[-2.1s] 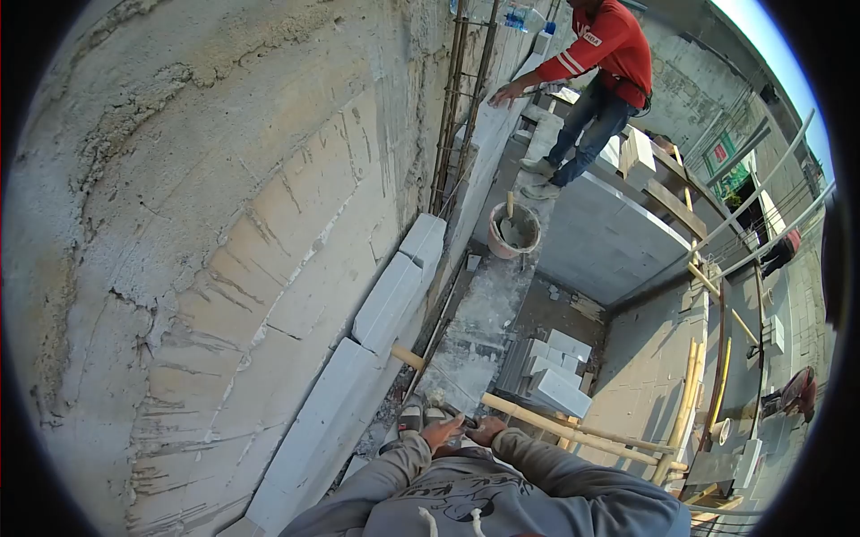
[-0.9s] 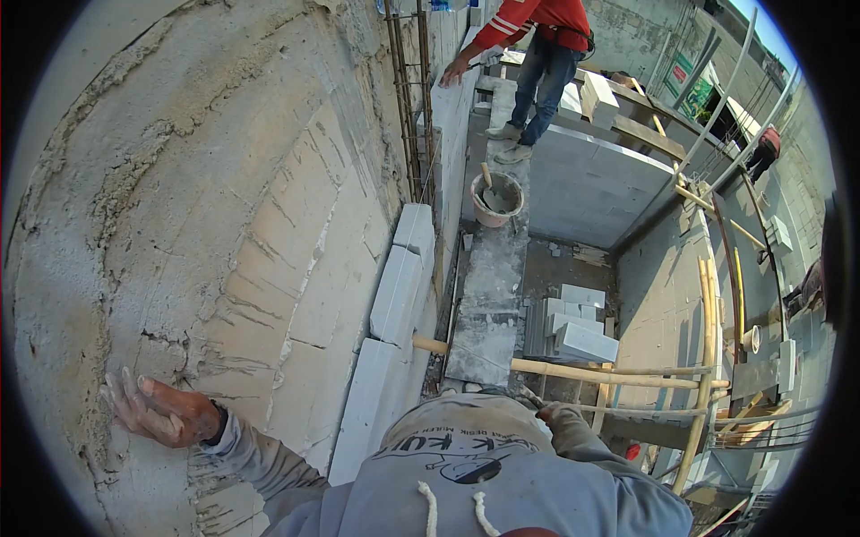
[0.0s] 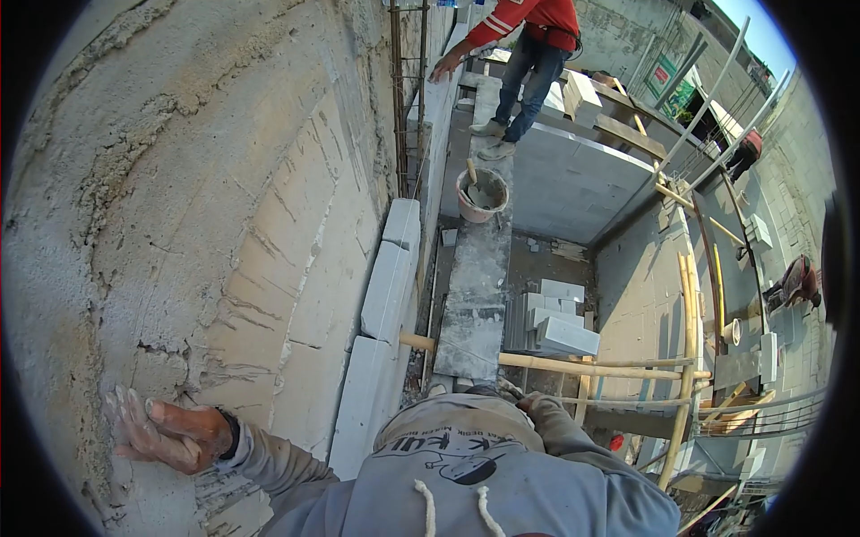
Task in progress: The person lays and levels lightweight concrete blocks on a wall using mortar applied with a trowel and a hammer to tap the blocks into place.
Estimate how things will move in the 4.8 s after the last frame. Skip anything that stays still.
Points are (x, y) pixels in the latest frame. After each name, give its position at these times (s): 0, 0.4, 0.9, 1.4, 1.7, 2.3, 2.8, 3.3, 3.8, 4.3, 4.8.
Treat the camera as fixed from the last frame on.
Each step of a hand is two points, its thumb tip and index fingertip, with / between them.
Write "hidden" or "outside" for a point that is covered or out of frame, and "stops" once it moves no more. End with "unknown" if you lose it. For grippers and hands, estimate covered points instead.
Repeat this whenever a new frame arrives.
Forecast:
hammer: (511, 391) (508, 399) (510, 396) (515, 380) (521, 378) (517, 303) (511, 247) (496, 224) (497, 214) (496, 213) (499, 207)
left hand: (146, 405)/(127, 391) (148, 402)/(130, 389) (148, 409)/(130, 393) (147, 405)/(131, 392) (145, 404)/(130, 391) (139, 396)/(116, 391) (466, 133)/(454, 126) (443, 86)/(439, 83) (446, 86)/(441, 81) (435, 76)/(428, 79) (446, 86)/(444, 82)
right hand: (517, 408)/(526, 402) (512, 418)/(521, 411) (517, 416)/(523, 410) (518, 404)/(522, 399) (522, 399)/(524, 394) (532, 376)/(532, 375) (512, 265)/(515, 272) (493, 231)/(501, 238) (494, 218)/(502, 224) (494, 219)/(500, 224) (497, 211)/(502, 217)

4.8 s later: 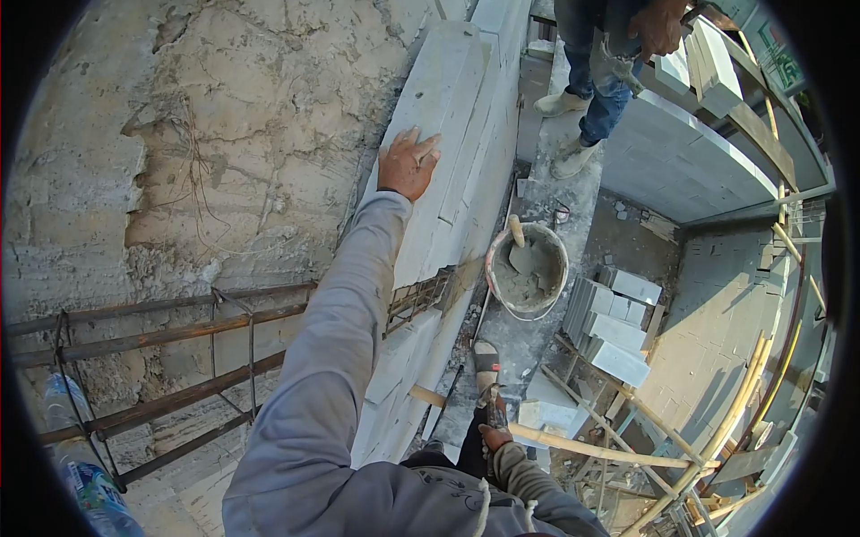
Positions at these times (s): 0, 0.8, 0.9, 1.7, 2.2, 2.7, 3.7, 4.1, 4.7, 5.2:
hammer: (493, 408) (497, 415) (498, 415) (537, 431) (522, 431) (526, 429) (535, 400) (539, 408) (549, 422) (542, 420)
thin guide string: hidden hidden hidden hidden hidden (473, 23) (420, 160) (345, 205) stops
left hand: (432, 156)/(431, 134) (398, 205)/(386, 176) (390, 203)/(373, 179) (410, 193)/(396, 164) (416, 158)/(394, 137) (460, 40)/(464, 23) (580, 195)/(578, 179) (436, 207)/(445, 207) (410, 194)/(424, 190) (475, 275)/(488, 278)
right hand: (480, 426)/(483, 436) (487, 431)/(490, 439) (488, 431)/(492, 438) (526, 451)/(533, 455) (515, 447)/(521, 452) (517, 441)/(518, 439) (527, 419)/(529, 424) (533, 424)/(535, 432) (540, 437)/(543, 442) (536, 437)/(540, 444)

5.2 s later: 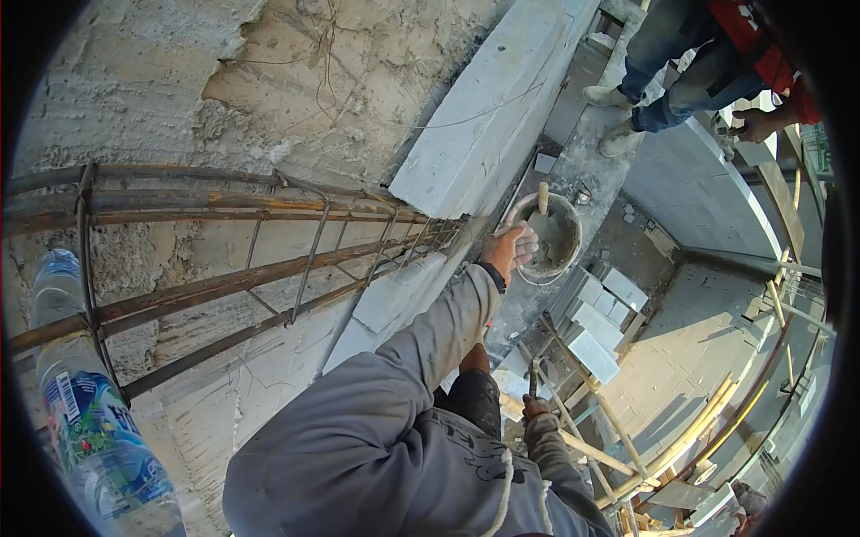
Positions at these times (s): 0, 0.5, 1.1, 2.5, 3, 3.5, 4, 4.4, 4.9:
hammer: (532, 380) (527, 389) (503, 443) (463, 473) (441, 497) (426, 501) (413, 504) (407, 505) (401, 506)
left hand: (521, 222)/(528, 228) (488, 297)/(490, 293) (308, 421)/(315, 409) (210, 424)/(206, 421) (221, 443)/(218, 439) (200, 493)/(194, 491) (202, 488)/(198, 488) stops
right hand: (524, 394)/(525, 403) (515, 404)/(515, 413) (492, 454)/(497, 459) (453, 482)/(456, 487) (431, 504)/(433, 508) (402, 504)/(406, 505) (401, 507)/(408, 507) unknown

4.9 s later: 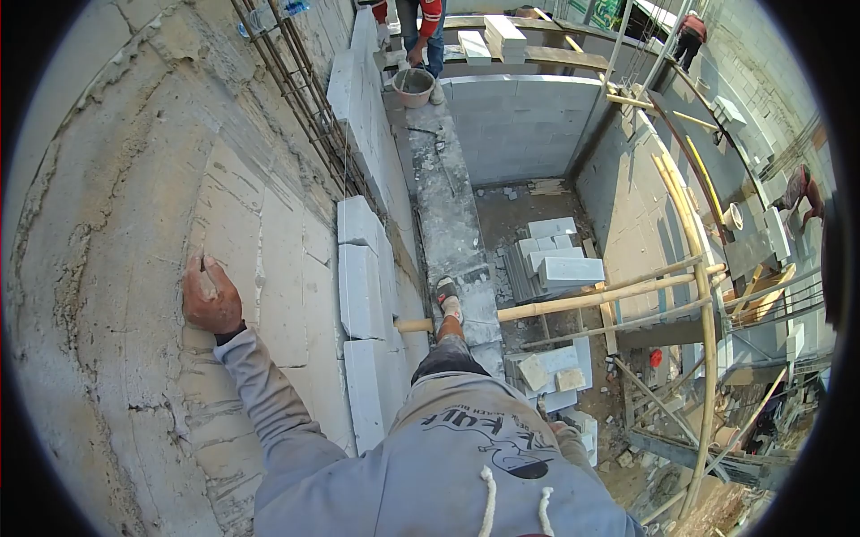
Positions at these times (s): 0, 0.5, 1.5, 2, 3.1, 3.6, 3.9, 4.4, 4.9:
left hand: (207, 259)/(199, 252) (203, 259)/(200, 252) (217, 261)/(207, 265) (220, 259)/(214, 260) (222, 260)/(219, 254) stops

